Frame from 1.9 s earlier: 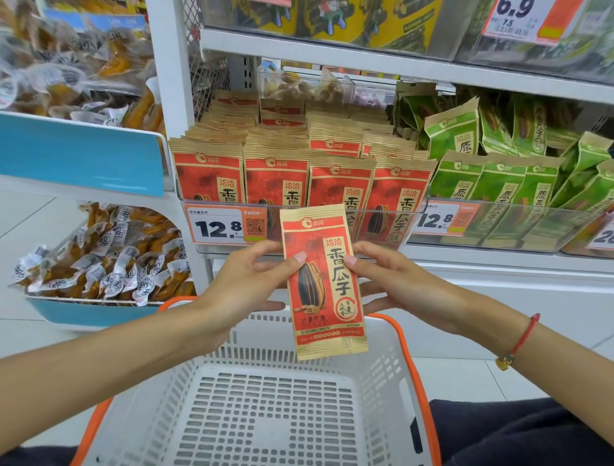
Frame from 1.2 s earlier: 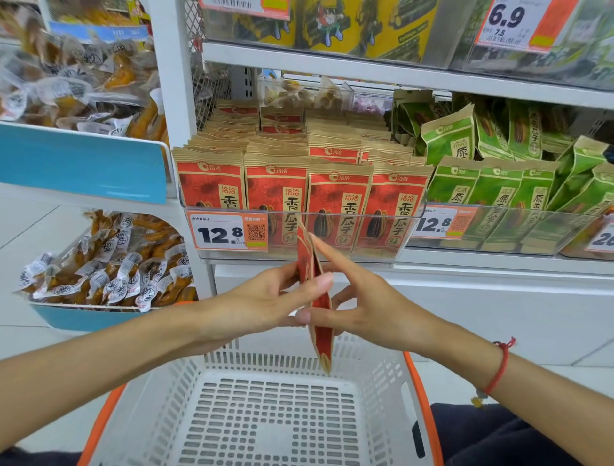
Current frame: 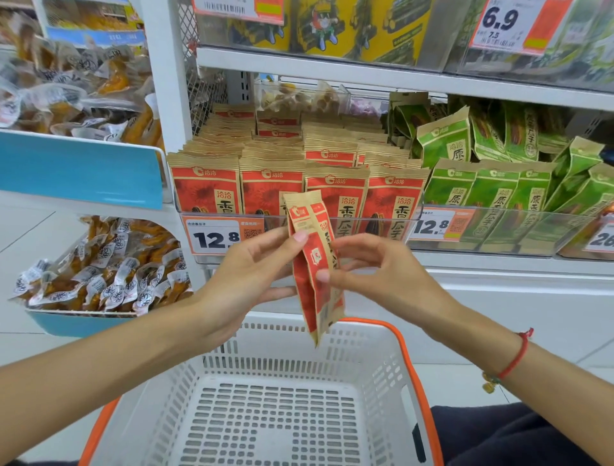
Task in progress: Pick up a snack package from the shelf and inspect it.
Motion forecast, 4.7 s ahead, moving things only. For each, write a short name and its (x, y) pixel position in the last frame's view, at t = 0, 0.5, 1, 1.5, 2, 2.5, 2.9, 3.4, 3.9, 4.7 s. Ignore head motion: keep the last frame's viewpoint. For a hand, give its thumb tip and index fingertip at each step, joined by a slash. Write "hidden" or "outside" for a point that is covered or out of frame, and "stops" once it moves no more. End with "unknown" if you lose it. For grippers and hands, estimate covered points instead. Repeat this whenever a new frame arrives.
red and tan sunflower seed packet: (316, 265) (341, 259) (366, 80) (353, 97) (335, 152) (335, 154) (333, 154) (352, 95) (389, 61) (315, 269)
left hand: (308, 235)/(321, 224) (311, 251)/(296, 217) (326, 91)/(340, 64) (320, 109)/(325, 88) (323, 137)/(326, 135) (334, 148)/(326, 152) (319, 149)/(317, 150) (325, 115)/(300, 75) (369, 53)/(380, 40) (303, 255)/(314, 250)
right hand: (314, 275)/(325, 245) (324, 275)/(318, 245) (372, 85)/(354, 63) (353, 105)/(347, 85) (346, 148)/(346, 148) (341, 148)/(346, 158) (335, 145)/(338, 148) (382, 40)/(381, 45) outside (321, 227)/(332, 221)

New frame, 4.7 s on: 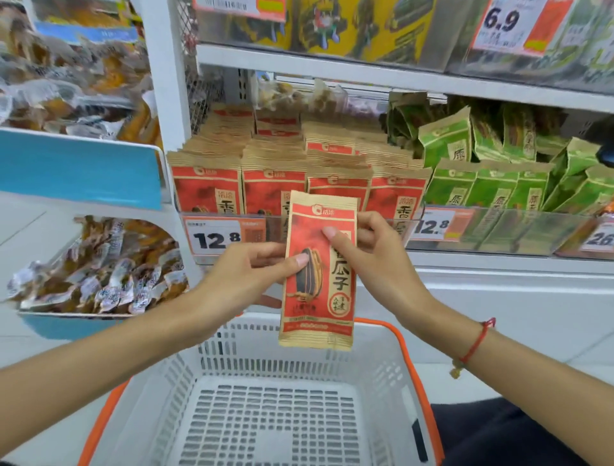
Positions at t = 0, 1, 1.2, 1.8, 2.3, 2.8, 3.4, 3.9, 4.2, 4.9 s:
red and tan sunflower seed packet: (319, 270) (315, 243) (320, 249) (333, 250) (314, 247) (308, 248) (309, 265) (292, 237) (293, 231) (318, 211)
left hand: (307, 256)/(318, 251) (296, 240)/(308, 226) (300, 245)/(314, 230) (311, 254)/(311, 235) (319, 247)/(324, 217) (279, 225)/(304, 211) (296, 244)/(307, 230) (275, 227)/(284, 209) (276, 221)/(286, 202) (311, 237)/(314, 219)
right hand: (325, 228)/(336, 222) (342, 273)/(319, 251) (354, 275)/(324, 265) (324, 256)/(312, 229) (307, 308)/(314, 213) (309, 242)/(331, 225) (335, 212)/(340, 254) (308, 271)/(316, 205) (324, 260)/(324, 200) (320, 264)/(307, 235)

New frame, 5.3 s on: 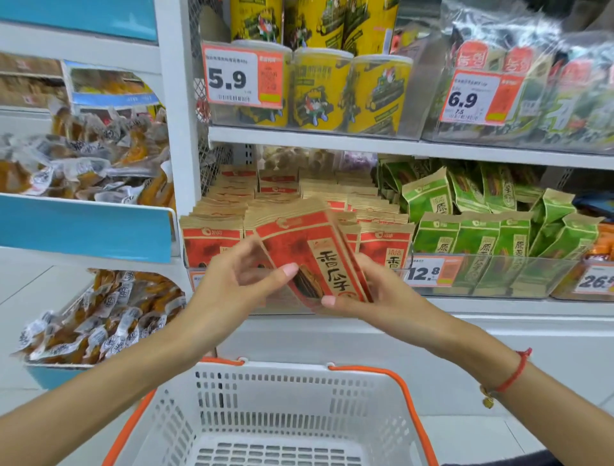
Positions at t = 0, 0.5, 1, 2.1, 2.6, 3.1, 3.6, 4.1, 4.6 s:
red and tan sunflower seed packet: (312, 258) (338, 142) (331, 195) (324, 201) (329, 184) (350, 151) (329, 263) (318, 313) (310, 318)
left hand: (296, 268)/(299, 239) (321, 144)/(318, 128) (321, 181)/(315, 181) (300, 193)/(301, 200) (315, 180)/(311, 174) (322, 135)/(319, 129) (312, 231)/(320, 218) (308, 285)/(315, 275) (300, 289)/(309, 275)
right hand: (319, 298)/(309, 257) (341, 159)/(340, 134) (339, 199)/(340, 201) (331, 191)/(330, 188) (336, 166)/(339, 165) (366, 142)/(365, 133) (346, 220)/(339, 224) (331, 248)/(323, 274) (319, 267)/(325, 271)

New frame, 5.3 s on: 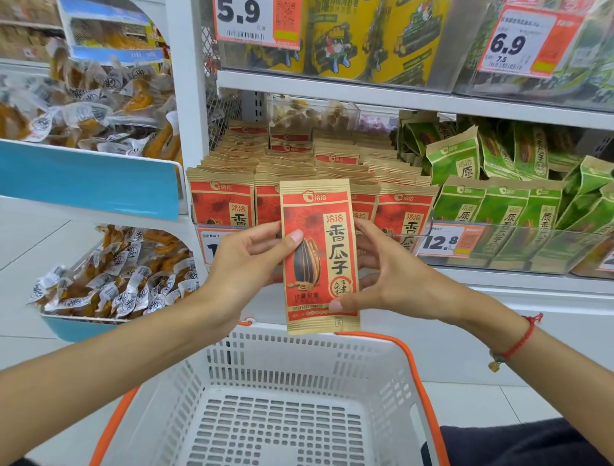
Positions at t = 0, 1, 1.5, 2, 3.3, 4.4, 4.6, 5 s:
red and tan sunflower seed packet: (319, 256) (340, 249) (324, 255) (331, 268) (307, 227) (361, 96) (373, 69) (366, 114)
left hand: (303, 233)/(310, 221) (326, 262)/(338, 217) (332, 257)/(341, 233) (318, 267)/(330, 249) (300, 232)/(296, 207) (351, 92)/(335, 69) (357, 69)/(336, 42) (359, 116)/(342, 98)
right hand: (329, 306)/(330, 218) (335, 241)/(350, 225) (329, 260)/(327, 218) (357, 225)/(359, 242) (331, 248)/(335, 225) (381, 145)/(370, 100) (393, 101)/(404, 54) (376, 123)/(385, 104)

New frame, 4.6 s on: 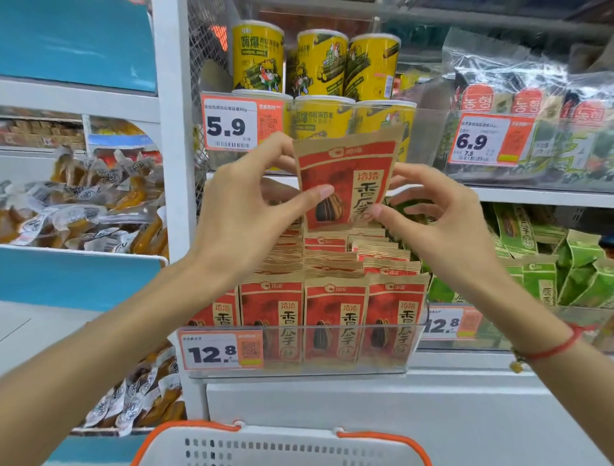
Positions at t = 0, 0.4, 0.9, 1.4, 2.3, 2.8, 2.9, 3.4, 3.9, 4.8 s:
red and tan sunflower seed packet: (347, 181) (347, 210) (334, 235) (329, 247) (324, 237) (332, 229) (332, 227) (329, 226) (327, 322) (314, 382)
left hand: (331, 185)/(311, 160) (340, 215)/(323, 198) (317, 233)/(314, 230) (318, 237)/(314, 240) (310, 232)/(311, 242) (317, 216)/(327, 208) (320, 215)/(324, 205) (297, 204)/(307, 188) (282, 277)/(286, 248) (290, 358)/(309, 349)
right hand: (371, 205)/(376, 165) (358, 217)/(366, 200) (343, 223)/(343, 217) (338, 241)/(336, 241) (335, 229)/(329, 238) (346, 220)/(336, 224) (351, 221)/(337, 220) (352, 230)/(353, 203) (351, 290)/(347, 290) (333, 318)/(331, 349)

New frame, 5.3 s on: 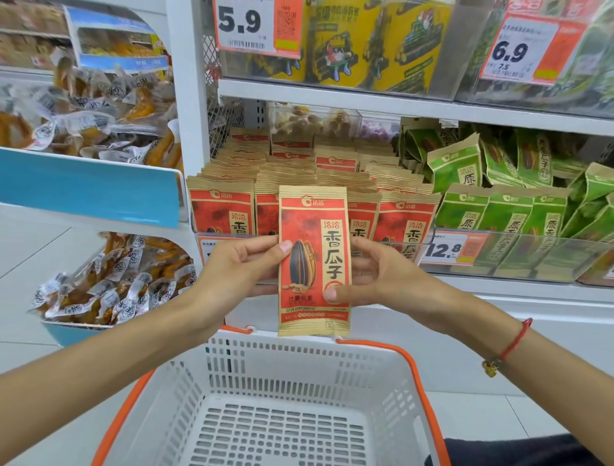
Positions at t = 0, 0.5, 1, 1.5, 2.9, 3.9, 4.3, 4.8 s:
red and tan sunflower seed packet: (314, 260) (318, 256) (309, 246) (317, 247) (303, 225) (347, 185) (381, 83) (351, 140)
left hand: (291, 244)/(308, 239) (289, 243)/(279, 214) (294, 210)/(311, 212) (307, 231)/(328, 212) (281, 220)/(285, 192) (320, 157)/(332, 120) (355, 66)/(368, 44) (336, 120)/(317, 126)
right hand: (325, 296)/(321, 248) (343, 300)/(331, 247) (318, 304)/(303, 216) (323, 268)/(320, 203) (312, 269)/(334, 200) (400, 162)/(353, 164) (402, 88)/(407, 66) (367, 139)/(374, 142)

